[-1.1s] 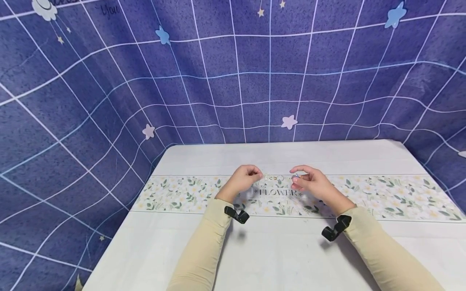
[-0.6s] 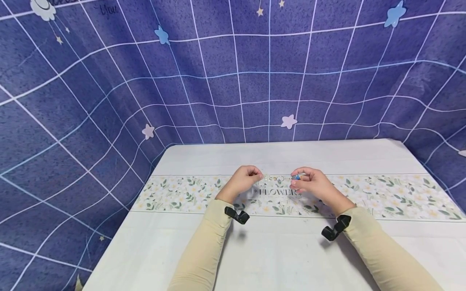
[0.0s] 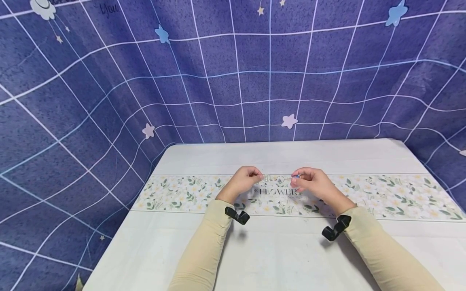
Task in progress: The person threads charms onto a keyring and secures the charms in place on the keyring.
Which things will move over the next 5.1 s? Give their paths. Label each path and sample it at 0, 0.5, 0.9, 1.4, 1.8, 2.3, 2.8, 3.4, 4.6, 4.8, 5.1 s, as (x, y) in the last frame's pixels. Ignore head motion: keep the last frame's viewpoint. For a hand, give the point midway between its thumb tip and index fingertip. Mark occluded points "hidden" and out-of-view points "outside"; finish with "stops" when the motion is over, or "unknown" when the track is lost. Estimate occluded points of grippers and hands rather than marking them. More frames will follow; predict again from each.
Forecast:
thin wire keyring with white tag: (277, 179) (274, 184) (272, 186) (271, 183) (269, 182) (266, 181) (270, 182) (275, 189) (276, 181) stops
small blue charm: (297, 176) (266, 191) (267, 194) (273, 194) (270, 193) hidden hidden hidden hidden hidden hidden
right hand: (287, 178) (288, 181) (281, 186) (273, 189) (264, 190) (268, 190) (279, 186) (286, 190) (286, 180) stops

